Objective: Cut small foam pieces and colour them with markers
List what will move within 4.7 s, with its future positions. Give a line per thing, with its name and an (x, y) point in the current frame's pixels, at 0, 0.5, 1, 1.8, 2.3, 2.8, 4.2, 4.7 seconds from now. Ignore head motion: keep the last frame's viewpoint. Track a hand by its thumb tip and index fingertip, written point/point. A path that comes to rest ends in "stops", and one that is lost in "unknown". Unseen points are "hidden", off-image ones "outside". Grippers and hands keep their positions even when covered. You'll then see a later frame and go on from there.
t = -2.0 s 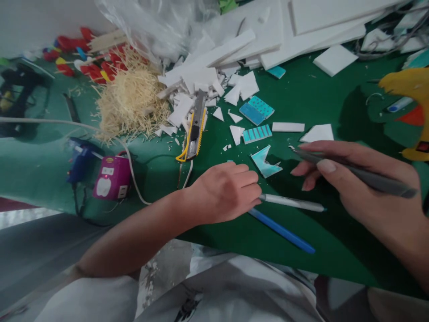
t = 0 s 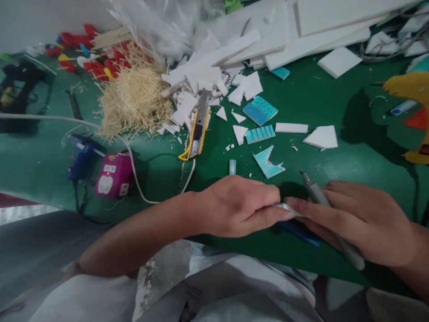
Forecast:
dark grey pen: (332, 220) (371, 208) (342, 169) (353, 187) (348, 185) (338, 185) (331, 189) (327, 189)
white marker with teal end: (288, 210) (328, 191) (316, 161) (299, 154) stops
left hand: (292, 213)/(260, 218) (252, 175)/(234, 185) (228, 152)/(224, 140) (267, 179)/(260, 149) (263, 175)/(257, 154) (261, 175)/(256, 155) (257, 174)/(258, 156) (257, 174)/(257, 156)
right hand: (306, 206)/(284, 201) (321, 203)/(309, 186) (312, 162)/(309, 156) (309, 178)/(305, 169) (298, 173)/(301, 175) (296, 171)/(300, 180) (290, 178)/(292, 182) (289, 180)/(291, 185)

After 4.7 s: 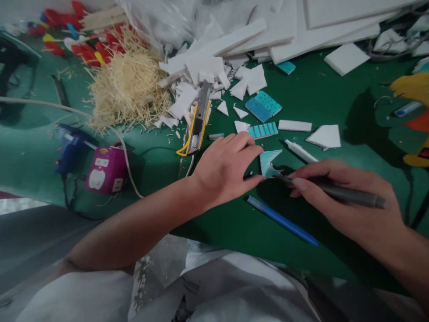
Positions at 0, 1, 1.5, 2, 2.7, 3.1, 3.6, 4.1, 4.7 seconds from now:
dark grey pen: (332, 190) (355, 191) (352, 194) (344, 192) (340, 184) (337, 184) (340, 193) (338, 191) (335, 187)
notched teal foam piece: (269, 165) (271, 176) (270, 170) stops
left hand: (258, 172)/(259, 154) (261, 176)/(277, 152) (260, 171)/(270, 148) stops
right hand: (292, 179)/(294, 184) (306, 175)/(302, 178) (308, 173)/(305, 181) (302, 175)/(302, 182) (299, 169)/(296, 173) (298, 171)/(296, 173) (299, 178)/(296, 183) (297, 177)/(297, 184) (294, 172)/(296, 178)

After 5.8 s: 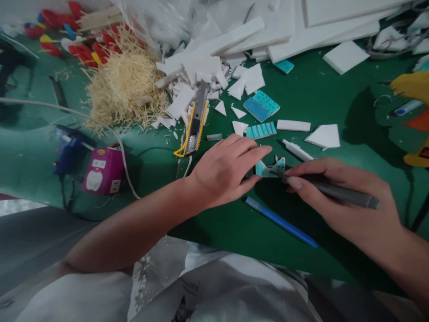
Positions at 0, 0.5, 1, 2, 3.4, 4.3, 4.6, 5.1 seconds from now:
dark grey pen: (325, 188) (331, 191) (332, 191) (330, 187) (333, 193) (339, 192) stops
left hand: (256, 171)/(268, 150) (256, 170)/(267, 150) (258, 171)/(269, 150) (260, 173)/(272, 151) (258, 173)/(271, 151) (264, 181)/(273, 155) (259, 180)/(281, 155) (260, 178)/(277, 151)
right hand: (290, 175)/(288, 179) (292, 179)/(290, 183) (289, 177)/(288, 181) (292, 176)/(290, 179) (295, 179)/(294, 185) (300, 175)/(297, 181) stops

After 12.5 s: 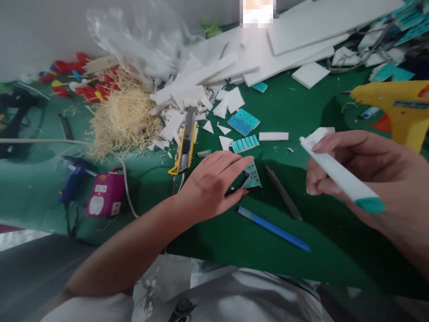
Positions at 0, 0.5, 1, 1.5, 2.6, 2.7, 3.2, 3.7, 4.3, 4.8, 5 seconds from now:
white marker with teal end: (342, 176) (314, 207) (316, 206) (313, 193) (312, 194) (312, 194) (312, 194) (313, 195) (312, 195) (311, 191) (311, 191)
left hand: (244, 184)/(251, 160) (242, 181)/(249, 157) (245, 184)/(252, 158) (246, 185)/(254, 160) (237, 187)/(253, 160) (235, 183)/(253, 161) (239, 180)/(256, 163) (229, 187)/(256, 165) (242, 183)/(251, 161) stops
right hand: (310, 182)/(324, 158) (294, 203)/(271, 186) (277, 197)/(276, 191) (276, 183)/(278, 190) (277, 182)/(270, 181) (275, 184)/(268, 183) (277, 185)/(272, 184) (278, 183)/(274, 186) (277, 186)/(272, 186) (277, 182)/(275, 185) (275, 181)/(273, 183)

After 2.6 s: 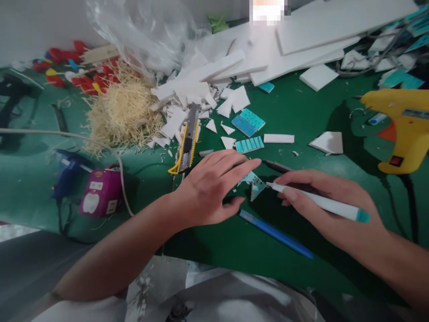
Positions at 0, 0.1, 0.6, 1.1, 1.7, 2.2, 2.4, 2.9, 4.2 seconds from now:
white marker with teal end: (319, 201) (319, 201) (321, 201) (322, 202) (321, 202) (319, 198) (319, 198) (315, 193) (358, 171)
left hand: (240, 189)/(258, 163) (238, 185)/(258, 164) (242, 183)/(261, 166) (232, 189)/(260, 168) (245, 186)/(255, 164) (244, 183)/(255, 164) (244, 184)/(257, 164) (243, 184)/(257, 166) (244, 185)/(248, 158)
right hand: (283, 187)/(275, 185) (281, 189)/(273, 187) (283, 190)/(278, 188) (284, 188)/(280, 191) (283, 191)/(278, 191) (283, 186)/(280, 189) (281, 186)/(279, 187) (281, 181)/(280, 184) (325, 172)/(312, 142)

